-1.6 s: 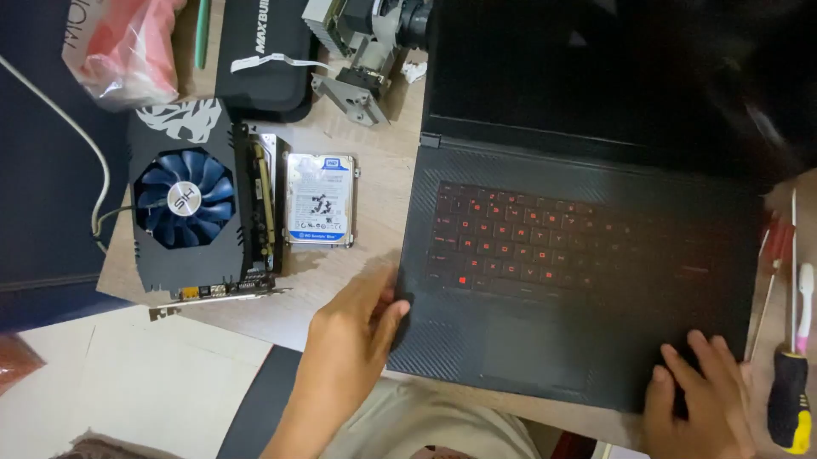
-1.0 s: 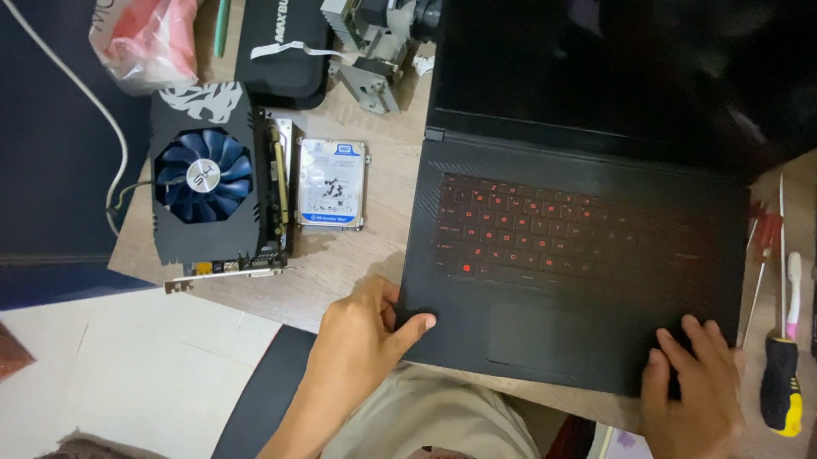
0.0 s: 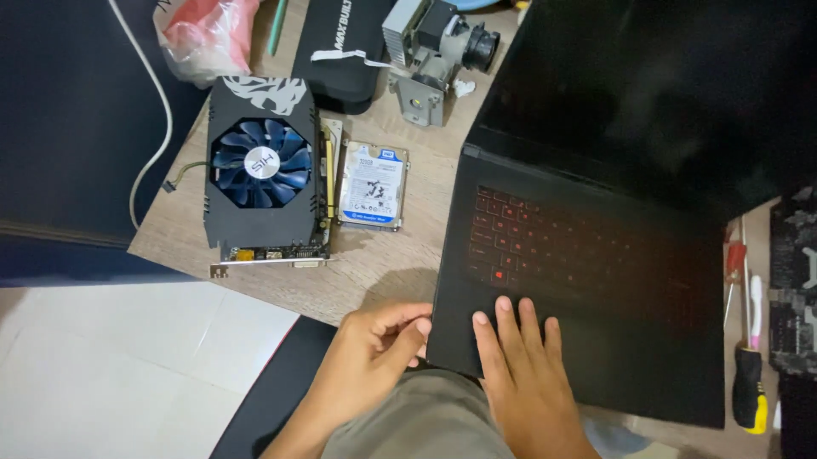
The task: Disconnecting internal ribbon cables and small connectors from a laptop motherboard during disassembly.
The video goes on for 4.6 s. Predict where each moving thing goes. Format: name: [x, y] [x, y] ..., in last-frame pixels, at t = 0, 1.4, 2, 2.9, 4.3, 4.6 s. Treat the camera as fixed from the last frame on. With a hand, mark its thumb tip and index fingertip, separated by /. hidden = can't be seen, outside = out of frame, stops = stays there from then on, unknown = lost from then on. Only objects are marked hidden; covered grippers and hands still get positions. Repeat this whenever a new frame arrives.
black laptop with red keyboard: [606, 217] [596, 210] [574, 204] [626, 211] [723, 277] [746, 272]
left hand: [427, 323]/[440, 314] [449, 335]/[467, 272] [469, 302]/[482, 239] [546, 259]/[518, 216] [495, 177]/[473, 184] [537, 180]/[492, 163]
right hand: [484, 376]/[480, 320] [561, 364]/[553, 288] [587, 325]/[590, 251] [633, 245]/[632, 266] outside outside

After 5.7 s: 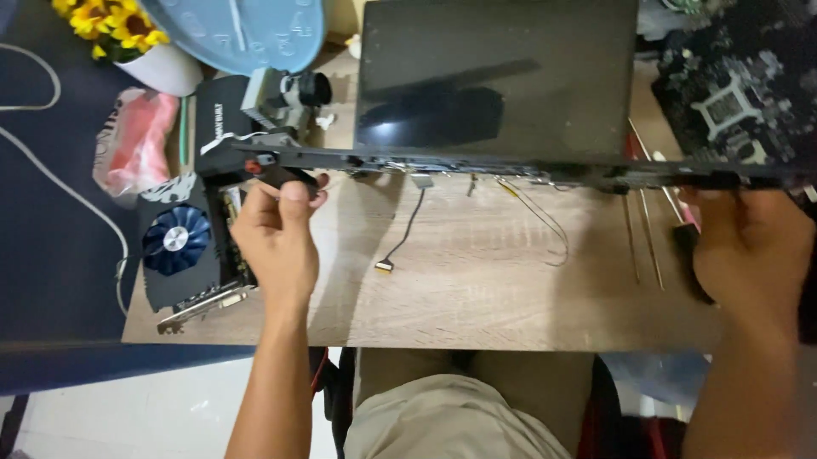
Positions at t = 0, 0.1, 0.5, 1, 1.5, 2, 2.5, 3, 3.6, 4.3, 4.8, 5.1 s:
black laptop with red keyboard: [498, 153] [494, 152] [480, 150] [473, 156] [473, 207] [470, 261] [476, 285] [473, 193] [463, 169] [474, 191] [469, 181] [469, 181]
small black speaker with red grommets: [281, 176] [286, 181] [295, 190] [319, 222] hidden hidden hidden [292, 231] [314, 137] [340, 153] [330, 153] [332, 158]
left hand: [296, 184]/[305, 199] [294, 188]/[304, 201] [301, 203]/[305, 191] [313, 233]/[316, 207] [293, 261]/[277, 282] [287, 369]/[298, 301] [310, 356]/[309, 319] [304, 239]/[304, 235] [324, 161]/[325, 177] [346, 172]/[343, 184] stops
right hand: [713, 183]/[693, 179] [721, 189]/[686, 193] [717, 182]/[696, 179] [704, 187]/[679, 184] [677, 259]/[700, 235] [805, 317]/[769, 298] outside/[795, 312] [727, 201]/[723, 237] [636, 138]/[644, 176] [629, 158]/[633, 181] [504, 168]/[500, 136] [430, 177]/[431, 121]

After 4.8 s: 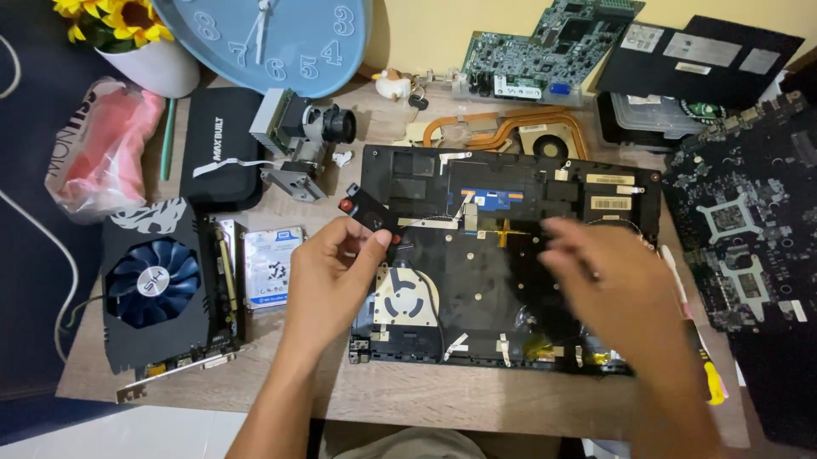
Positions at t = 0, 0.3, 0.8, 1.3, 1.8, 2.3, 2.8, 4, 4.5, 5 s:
small black speaker with red grommets: [370, 213] [365, 214] [363, 215] [369, 223] [355, 231] [374, 235] [370, 234] [377, 294] [394, 292] [411, 283]
left hand: [384, 235]/[377, 257] [381, 232]/[371, 246] [376, 230]/[376, 229] [386, 237]/[377, 252] [377, 235]/[374, 234] [389, 243]/[403, 234] [392, 244]/[397, 248] [403, 289]/[407, 284] [409, 291]/[416, 276] [424, 288]/[434, 277]
right hand: [549, 255]/[545, 220] [461, 243]/[474, 190] [488, 235]/[481, 235] [466, 256]/[479, 270] [475, 249]/[479, 256] [480, 251]/[479, 256] [457, 284]/[467, 262] [517, 230]/[516, 217] [504, 236]/[493, 237] [515, 234]/[508, 227]

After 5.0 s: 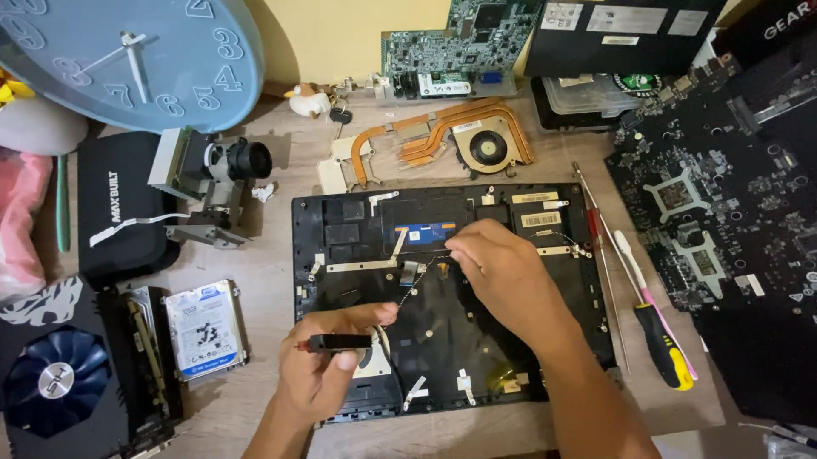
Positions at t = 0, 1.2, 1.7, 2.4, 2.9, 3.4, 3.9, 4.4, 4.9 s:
small black speaker with red grommets: [338, 343] [390, 233] [407, 222] [425, 239] [433, 238] [436, 237] [440, 230] [451, 235] [447, 215]
left hand: [350, 351]/[367, 327] [405, 265]/[401, 262] [413, 232]/[406, 245] [409, 267]/[416, 264] [423, 251]/[425, 256] [424, 251]/[424, 251] [435, 244]/[434, 246] [452, 255]/[451, 252] [443, 233]/[419, 218]
right hand: [457, 253]/[450, 247] [459, 270]/[448, 275] [462, 265]/[443, 268] [457, 259]/[449, 261] [457, 269]/[443, 269] [460, 266]/[443, 265] [466, 260]/[443, 253] [545, 243]/[531, 229] [536, 243]/[536, 249]

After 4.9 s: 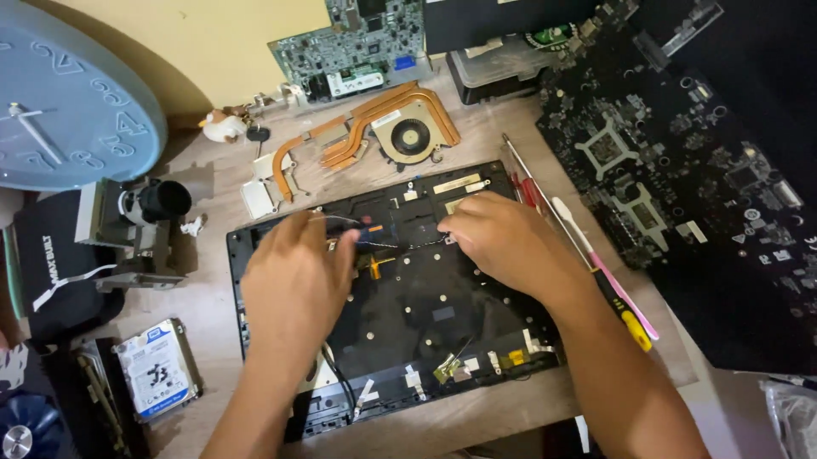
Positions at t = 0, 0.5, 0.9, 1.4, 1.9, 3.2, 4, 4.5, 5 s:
left hand: [352, 240]/[325, 229] [394, 254]/[403, 245] [373, 264]/[387, 251] [393, 256]/[399, 256] [414, 255]/[409, 261] [407, 203]/[406, 207] [419, 248]/[433, 208] [495, 225]/[488, 222] [498, 230]/[496, 229]
right hand: [451, 232]/[455, 237] [444, 261]/[448, 261] [448, 264]/[448, 261] [447, 264]/[446, 260] [447, 258]/[449, 257] [533, 209]/[525, 208] [538, 208]/[535, 216] [535, 207]/[537, 213] [502, 203]/[515, 201]

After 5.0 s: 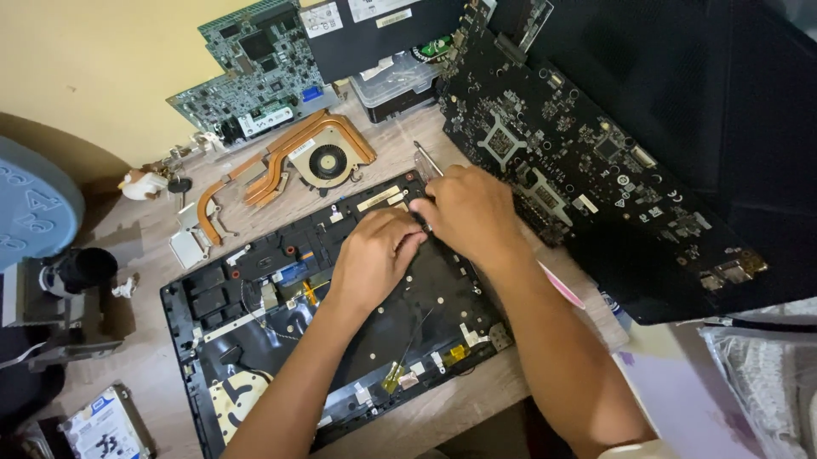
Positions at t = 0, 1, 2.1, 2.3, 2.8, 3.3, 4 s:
small black speaker with red grommets: [262, 261] [262, 261] [262, 261] [262, 261] hidden hidden [206, 334]
small black speaker with red grommets: [421, 194] [418, 190] [416, 155] [425, 145] [432, 143] [454, 125] [479, 111]
left hand: [420, 234]/[418, 233] [416, 236]/[415, 235] [391, 224]/[396, 214] [367, 242]/[377, 235] [219, 317]/[216, 288] [81, 394]/[91, 373] [124, 375]/[79, 315]
right hand: [421, 207]/[434, 204] [406, 207]/[432, 193] [410, 181]/[421, 122] [417, 170]/[429, 117] [416, 161]/[433, 115] [436, 143]/[457, 99] [457, 131]/[488, 90]

